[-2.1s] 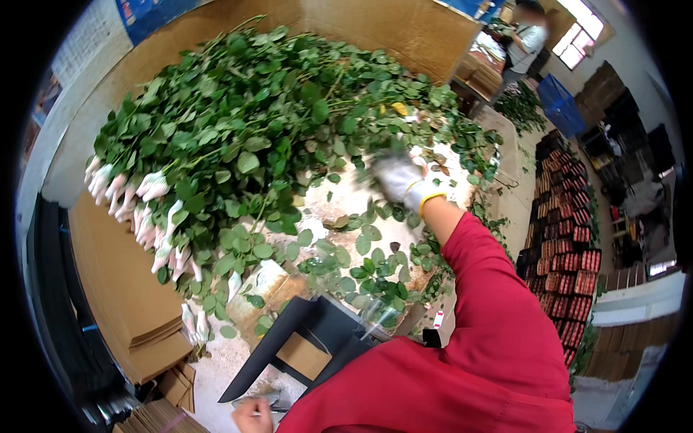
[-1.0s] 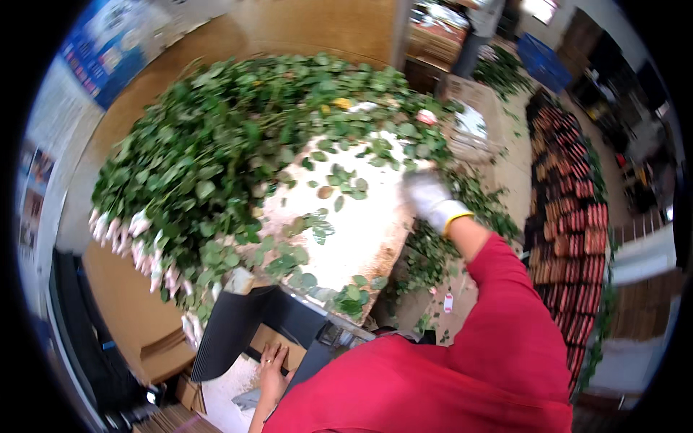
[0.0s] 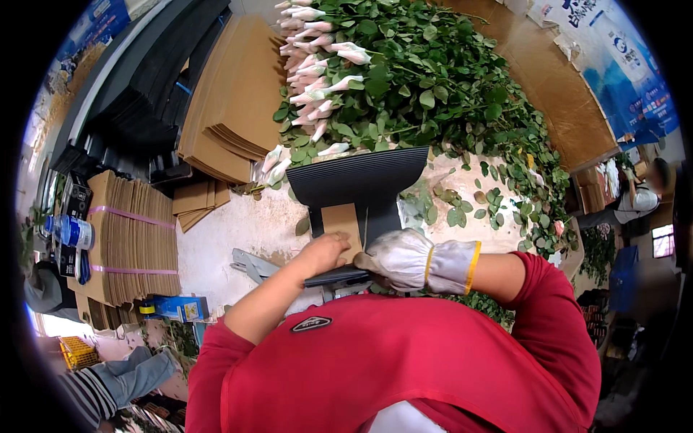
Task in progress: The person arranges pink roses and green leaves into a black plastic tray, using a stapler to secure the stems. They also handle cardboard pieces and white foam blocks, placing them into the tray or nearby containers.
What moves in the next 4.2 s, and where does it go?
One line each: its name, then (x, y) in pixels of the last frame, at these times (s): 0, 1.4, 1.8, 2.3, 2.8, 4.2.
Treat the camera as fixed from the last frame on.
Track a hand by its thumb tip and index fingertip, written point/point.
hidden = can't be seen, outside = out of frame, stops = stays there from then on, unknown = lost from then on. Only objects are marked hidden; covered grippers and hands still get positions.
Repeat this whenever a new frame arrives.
small brown cardboard piece: (341, 229) (340, 213) (340, 213) (340, 213) (340, 213) hidden
pink rose with leafy stem: hidden (391, 237) (373, 252) (371, 255) (386, 252) (379, 247)
pink rose with leafy stem: hidden hidden (397, 231) (391, 235) (398, 236) (381, 239)
left hand: (343, 260)/(348, 248) (327, 238)/(339, 234) (318, 247)/(323, 232) (328, 265)/(339, 245) (333, 271)/(342, 248) (338, 259)/(335, 231)
right hand: (381, 278)/(366, 266) (466, 229)/(464, 194) (445, 228)/(446, 222) (431, 243)/(431, 238) (505, 133)/(503, 124) (441, 123)/(435, 117)

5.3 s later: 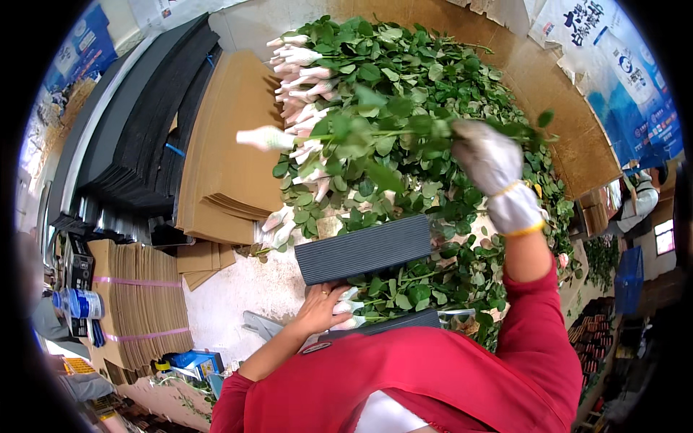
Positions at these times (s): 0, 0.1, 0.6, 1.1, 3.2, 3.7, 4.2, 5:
pink rose with leafy stem: (384, 300) (384, 300) (384, 300) (384, 300) (384, 300) (384, 300) (368, 303) (345, 307)
pink rose with leafy stem: (390, 134) (414, 137) (396, 266) hidden (347, 291) stops
white foam net sleeve: hidden hidden hidden hidden (350, 307) (350, 307) (342, 306) (262, 299)
white foam net sleeve: hidden hidden hidden hidden (346, 326) (346, 326) (346, 326) (282, 317)
white foam net sleeve: hidden hidden hidden hidden (349, 293) (260, 330) (255, 346) hidden
left hand: (348, 317)/(346, 288) (348, 314)/(345, 285) (346, 312)/(347, 285) (341, 305)/(344, 292) (339, 292)/(337, 283) (266, 294)/(265, 291) (339, 302)/(342, 304) (301, 332)/(295, 319)
right hand: (463, 148)/(455, 130) (508, 157)/(506, 137) (458, 262)/(453, 250) (457, 228)/(453, 217) (389, 311)/(368, 298) (388, 308)/(371, 295) (385, 310)/(366, 296) (383, 312)/(360, 301)

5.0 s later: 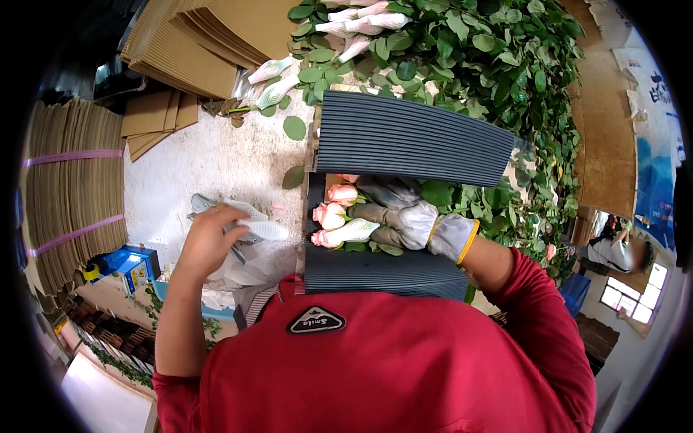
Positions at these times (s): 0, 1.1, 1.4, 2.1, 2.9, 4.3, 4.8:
grey metal stapler: (211, 209) (224, 218) (230, 213) (239, 209) (214, 192) (258, 110) (258, 110)
pink rose with leafy stem: (360, 231) (353, 228) (352, 229) (354, 229) (354, 228) (353, 226) (402, 243)
left hand: (266, 238)/(260, 217) (247, 234)/(191, 220) (249, 223)/(199, 214) (204, 130)/(204, 122) (240, 216)/(210, 189) (222, 267)/(213, 244) (327, 249)/(338, 213)
right hand: (378, 235)/(355, 212) (375, 232)/(354, 209) (374, 235)/(352, 210) (374, 233)/(353, 209) (373, 233)/(355, 208) (373, 228)/(351, 206) (413, 237)/(420, 223)

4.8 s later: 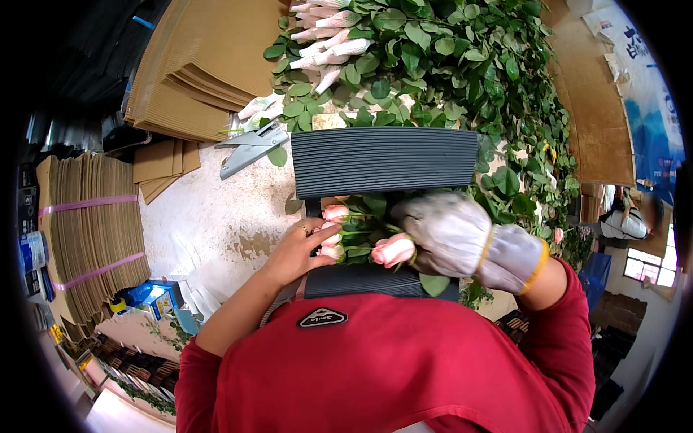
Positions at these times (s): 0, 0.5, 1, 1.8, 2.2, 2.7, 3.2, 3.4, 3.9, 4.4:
pink rose with leafy stem: (395, 250) (354, 218) hidden hidden hidden hidden hidden hidden hidden hidden
pink rose with leafy stem: (338, 213) (364, 219) (401, 226) (365, 213) (355, 226) (350, 209) (345, 204) (343, 202) (338, 197) (338, 197)
left hand: (332, 264)/(338, 230) (336, 263)/(341, 234) (333, 266)/(339, 238) (340, 255)/(340, 235) (337, 241)/(340, 219) (339, 226)/(334, 209) (338, 237)/(342, 213) (337, 232)/(341, 206) (301, 229)/(299, 206) (336, 248)/(338, 216)
right hand: (404, 243)/(410, 229) (353, 223)/(357, 204) (388, 233)/(398, 217) (379, 214)/(375, 207) (374, 223)/(364, 218) (379, 210)/(376, 199) (360, 204)/(351, 186) (362, 204)/(353, 183) (407, 241)/(388, 223) (363, 244)/(362, 239)

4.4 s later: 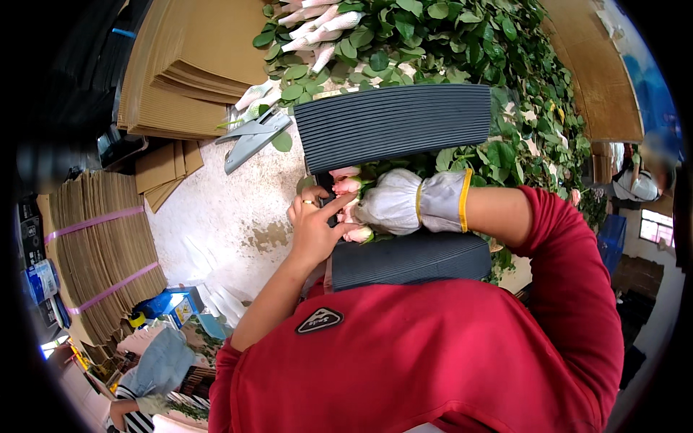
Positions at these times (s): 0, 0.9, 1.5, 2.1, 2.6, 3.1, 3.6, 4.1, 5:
black corrugated sheet: hidden hidden (376, 104) (368, 127) (394, 111) (414, 102) (387, 127) stops
small brown cardboard piece: (158, 168) (158, 168) (158, 168) (158, 168) (146, 182) (199, 229) (369, 202) (372, 209) (357, 207)
left hand: (353, 228)/(351, 195) (361, 218)/(359, 192) (342, 204)/(340, 213) (370, 238)/(373, 186) (365, 263)/(374, 234) (374, 220)/(373, 186) (350, 217)/(360, 184) (359, 230)/(361, 195) (339, 234)/(345, 217)

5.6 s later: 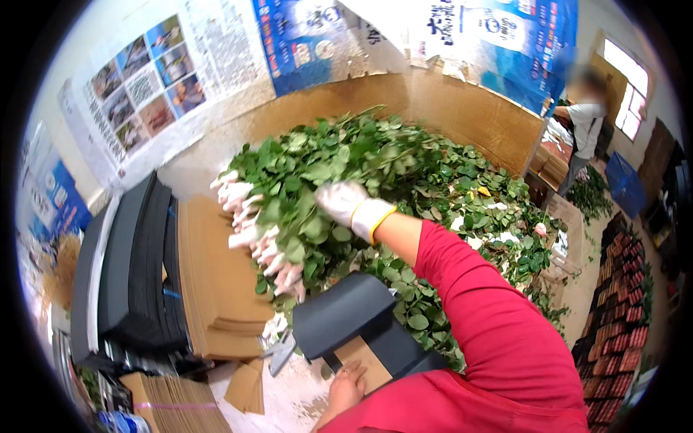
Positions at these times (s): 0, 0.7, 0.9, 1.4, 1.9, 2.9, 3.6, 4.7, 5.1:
pink rose with leafy stem: (314, 206) (411, 347) (404, 358) (403, 362) (401, 366) hidden hidden hidden hidden
pink rose with leafy stem: hidden hidden hidden (373, 304) (399, 349) (404, 353) (406, 353) (402, 360) (400, 358)
pink rose with leafy stem: hidden hidden hidden hidden hidden (345, 203) (370, 236) (410, 345) (410, 345)
pink rose with leafy stem: hidden hidden hidden hidden hidden hidden hidden (321, 214) (295, 229)
left hand: (364, 378)/(365, 368) (363, 384)/(368, 373) (369, 397)/(372, 380) (370, 402)/(369, 389) (367, 398)/(368, 386) (369, 397)/(367, 377) (371, 394)/(363, 371) (370, 393)/(365, 377) (366, 395)/(362, 378)
right hand: (332, 196)/(331, 192) (444, 334)/(433, 333) (370, 237)/(369, 230) (402, 284)/(392, 274) (396, 261)/(393, 259) (361, 205)/(357, 199) (418, 232)/(410, 222) (335, 219)/(328, 215) (316, 226)/(310, 219)

